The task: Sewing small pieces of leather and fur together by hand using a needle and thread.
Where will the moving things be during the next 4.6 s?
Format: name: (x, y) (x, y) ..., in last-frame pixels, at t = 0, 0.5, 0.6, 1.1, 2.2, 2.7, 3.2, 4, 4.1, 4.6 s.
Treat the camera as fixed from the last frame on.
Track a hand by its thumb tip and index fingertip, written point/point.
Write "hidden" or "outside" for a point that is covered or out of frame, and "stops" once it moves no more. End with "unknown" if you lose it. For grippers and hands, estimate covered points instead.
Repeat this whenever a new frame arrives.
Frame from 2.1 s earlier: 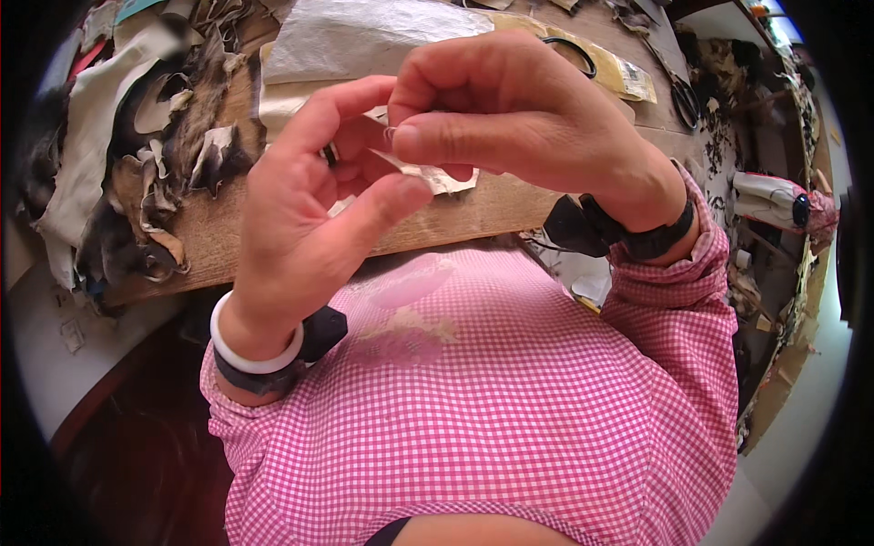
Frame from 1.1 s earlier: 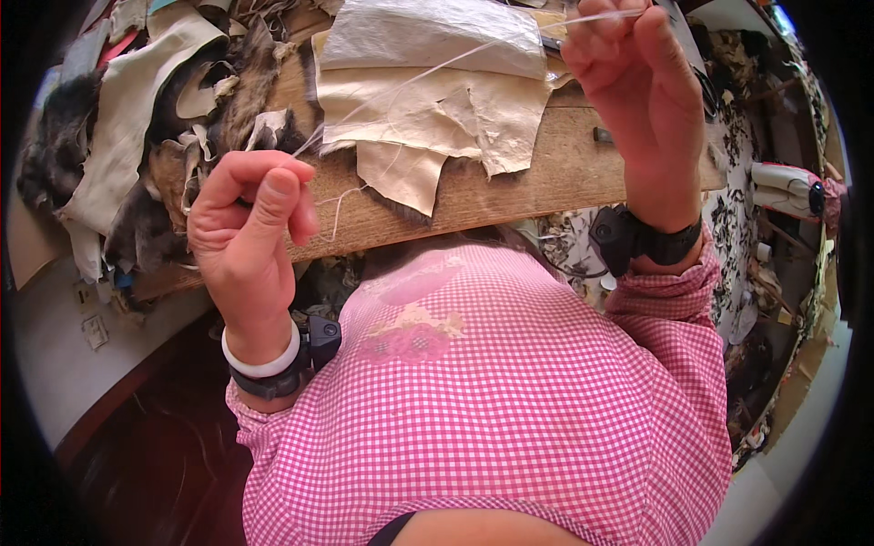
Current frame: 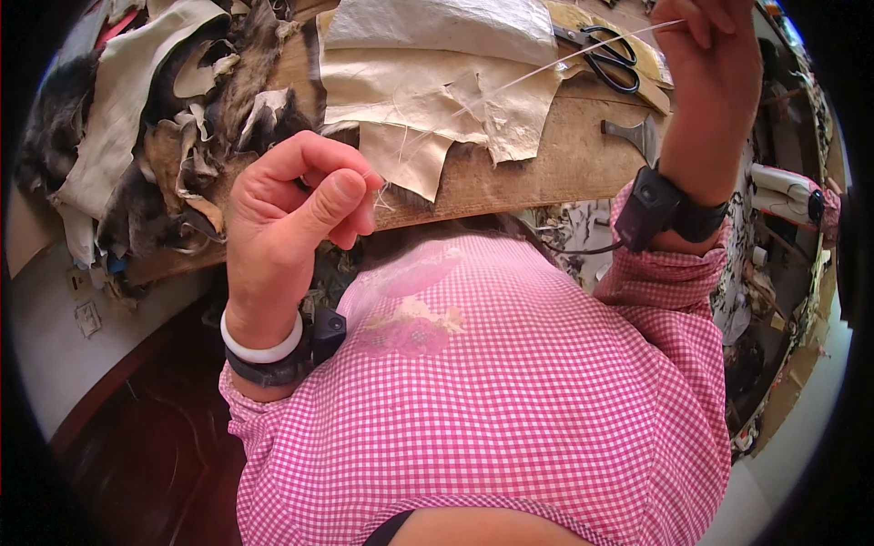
needle with white thread: (388, 183) (319, 216) (312, 215) (300, 219) (369, 247) (390, 215) (371, 174) (430, 251) stops
left hand: (355, 172)/(364, 183) (279, 208)/(302, 240) (268, 202)/(299, 237) (235, 210)/(283, 252) (323, 253)/(349, 267) (334, 234)/(378, 256) (332, 216)/(362, 224) (439, 275)/(412, 268) (440, 276)/(407, 266) (419, 253)/(379, 241)

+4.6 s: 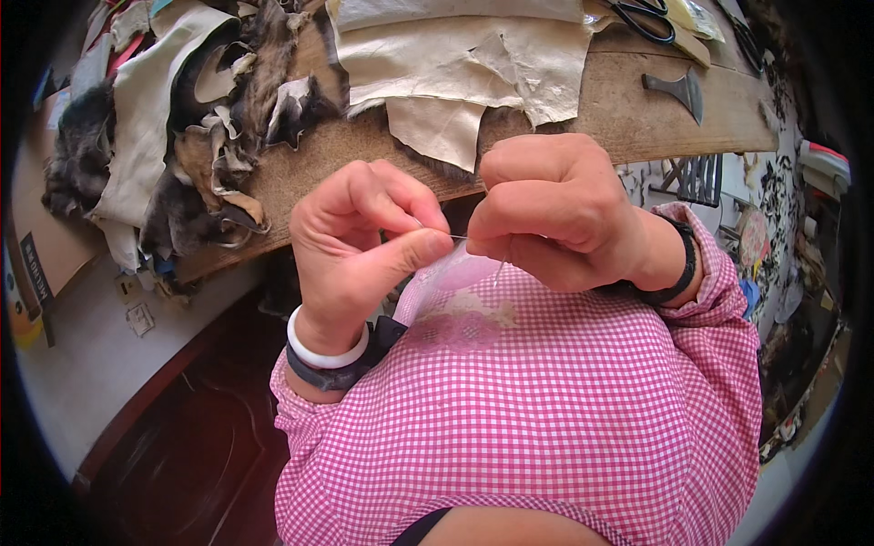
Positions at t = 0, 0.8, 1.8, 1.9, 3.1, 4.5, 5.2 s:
needle with white thread: (456, 236) (440, 214) (484, 208) (479, 202) (489, 209) (416, 191) (428, 300)
left hand: (445, 242)/(400, 232) (455, 188)/(453, 172) (460, 195)/(420, 187) (452, 191)/(418, 176) (497, 224)/(468, 212) (392, 202)/(382, 179) (399, 322)/(405, 306)
right hand: (480, 245)/(497, 238) (468, 220)/(484, 215) (509, 214)/(524, 201) (520, 213)/(536, 197) (511, 180)/(525, 173) (830, 251)/(832, 235) (661, 191)/(666, 173)

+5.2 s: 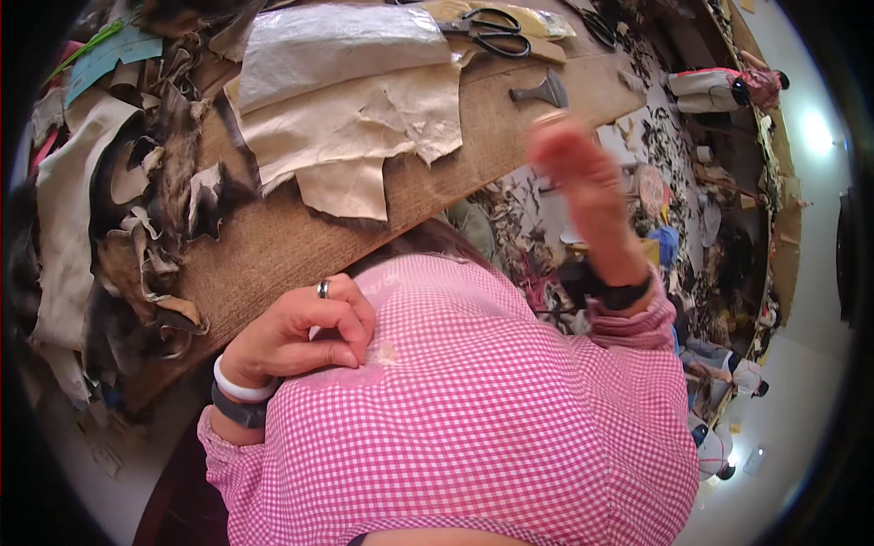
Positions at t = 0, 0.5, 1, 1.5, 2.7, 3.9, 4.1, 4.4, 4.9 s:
needle with white thread: (371, 358) (388, 279) (432, 273) (419, 279) (489, 300) stops
white and yellow woven sack sheet: (344, 49) (344, 49) (344, 49) (344, 49) (321, 71) (362, 134) (363, 133) (366, 139) (371, 133)
wide-bladed metal leather knife: (542, 91) (542, 91) (542, 91) (542, 91) (542, 91) (523, 95) (529, 103) (527, 25) (516, 71)
left hand: (360, 370)/(359, 355) (435, 217)/(421, 235) (490, 172)/(479, 193) (474, 165)/(475, 153) (193, 104)/(208, 100) (407, 203)/(380, 157) (404, 206)/(379, 167) (400, 204)/(380, 167) (426, 163)/(418, 136)
right hand: (544, 178)/(543, 160) (484, 230)/(478, 220) (530, 186)/(525, 175) (523, 173)/(503, 140) (489, 64)/(471, 22) (533, 106)/(522, 86) (534, 107)/(524, 91) (519, 10)/(506, 18) (495, 55)/(483, 60)

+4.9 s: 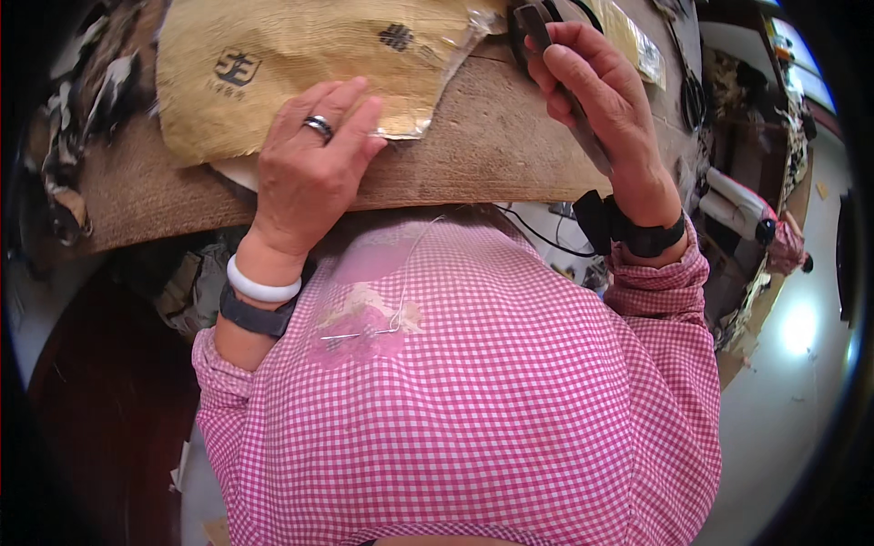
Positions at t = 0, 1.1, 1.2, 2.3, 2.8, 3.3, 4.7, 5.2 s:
white and yellow woven sack sheet: (311, 71) (216, 116) (216, 116) (216, 116) (216, 116) (216, 116) outside hidden
wide-bladed metal leather knife: (565, 89) (255, 99) (256, 99) (287, 97) (267, 103) (186, 124) (420, 111) (440, 69)
medium cream hide piece: (238, 172) (243, 162) (242, 163) (222, 163) (225, 164) hidden (209, 97) (209, 97)
small triangular hide offcut: hidden hidden hidden hidden (256, 163) (211, 220) hidden hidden
left hand: (369, 138)/(374, 99) (287, 192)/(272, 172) (285, 192)/(271, 171) (262, 162)/(252, 161) (263, 175)/(251, 169) (201, 219)/(183, 222) outside (243, 46)/outside
right hand: (550, 48)/(529, 44) (236, 133)/(233, 137) (236, 135)/(233, 138) (270, 144)/(248, 149) (248, 162)/(242, 147) (206, 165)/(223, 147) (415, 131)/(427, 96) outside

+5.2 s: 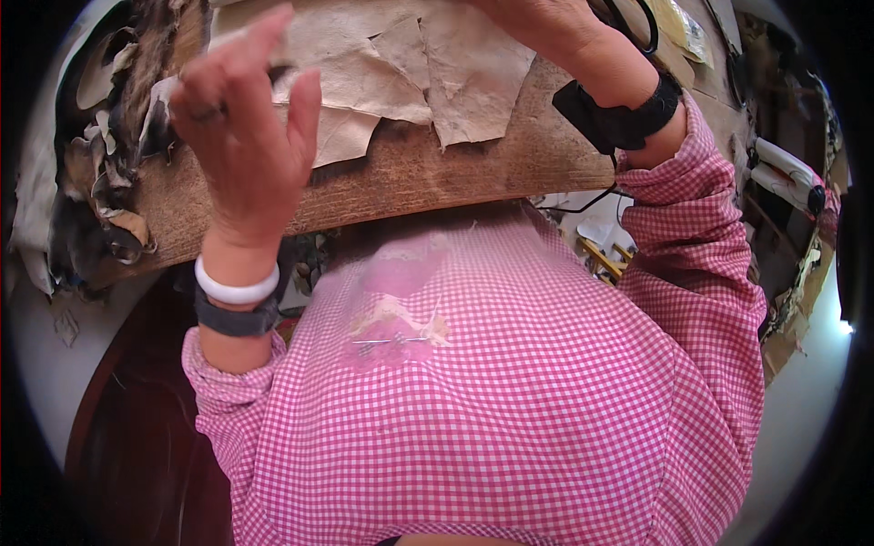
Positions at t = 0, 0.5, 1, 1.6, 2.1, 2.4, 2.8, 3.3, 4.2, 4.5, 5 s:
wide-bladed metal leather knife: (512, 51) outside stops
large cream patched hide panel: (396, 66) (396, 66) (381, 74) (386, 73) (370, 71) (369, 74) (378, 77) (364, 32) stops
small triangular hide offcut: hidden (331, 144) (367, 130) (398, 149) (334, 134) (337, 136) (290, 161) (382, 186) (404, 167) (392, 160) (409, 189)
left hand: (306, 69)/(286, 18) (365, 163)/(374, 109) (361, 143)/(377, 103) (400, 134)/(405, 115) (372, 136)/(391, 105) (372, 136)/(391, 105) (346, 140)/(335, 80) (363, 149)/(400, 79) (352, 156)/(368, 147) (358, 155)/(364, 127) (377, 181)/(375, 179)
right hand: outside (463, 134)/(459, 94) (485, 143)/(484, 123) (476, 169)/(452, 132) (424, 133)/(424, 115) (436, 151)/(441, 143) (467, 166)/(466, 138) (418, 177)/(418, 156) (441, 148)/(424, 131) (421, 161)/(411, 149) (445, 186)/(455, 179)

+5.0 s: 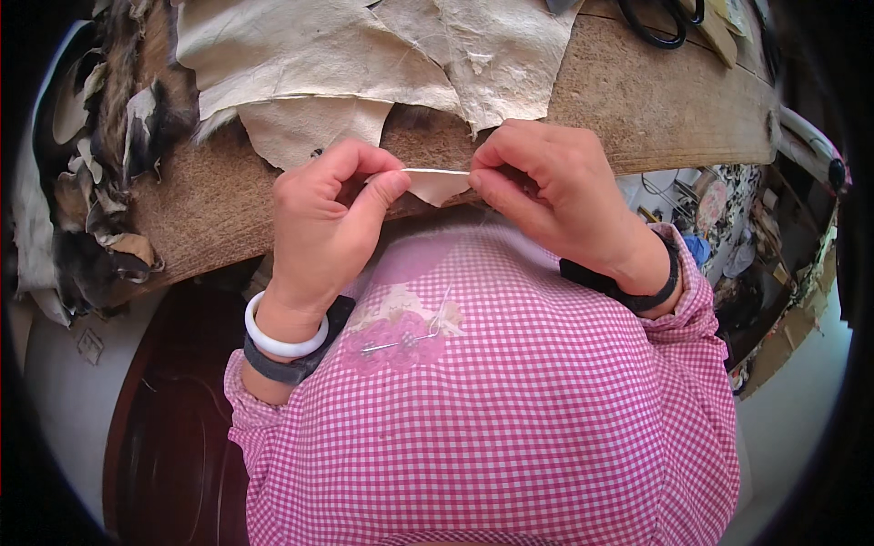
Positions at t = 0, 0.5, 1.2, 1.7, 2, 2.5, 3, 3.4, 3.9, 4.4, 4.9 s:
medium cream hide piece: (311, 128) (311, 128) (300, 134) (283, 149) (294, 149) (271, 164) hidden hidden hidden (309, 134) (309, 134)
small triangular hide offcut: (434, 183) (345, 178) (210, 179) (130, 31) (130, 31) (130, 31) (130, 31) (130, 31) (130, 31) hidden hidden
ragged white-backed fur scrap: (141, 123) (141, 123) (141, 123) (147, 109) (133, 109) (105, 101) (105, 101) (105, 101) (105, 101) hidden hidden
dark fur scrap with cream backing: hidden hidden (169, 133) (169, 133) (169, 133) (166, 120) (124, 198) (147, 215) (242, 205) (429, 190) (431, 146)
left hand: (396, 174)/(394, 173) (301, 194)/(303, 196) (187, 198)/(184, 195) (142, 119)/(122, 112) (129, 145)/(123, 136) (168, 153)/(161, 144) (98, 201)/(118, 175) (125, 223)/(139, 208) (200, 198)/(204, 187) (374, 204)/(370, 207) (371, 168)/(352, 186)
right hand: (478, 178)/(488, 169) (417, 168)/(427, 157) (300, 153)/(273, 117) (256, 161)/(238, 126) (270, 152)/(255, 122) (230, 150)/(220, 126) (128, 208)/(150, 195) (139, 203)/(176, 211) (297, 246)/(321, 222) (500, 198)/(509, 188) (501, 141)/(519, 145)

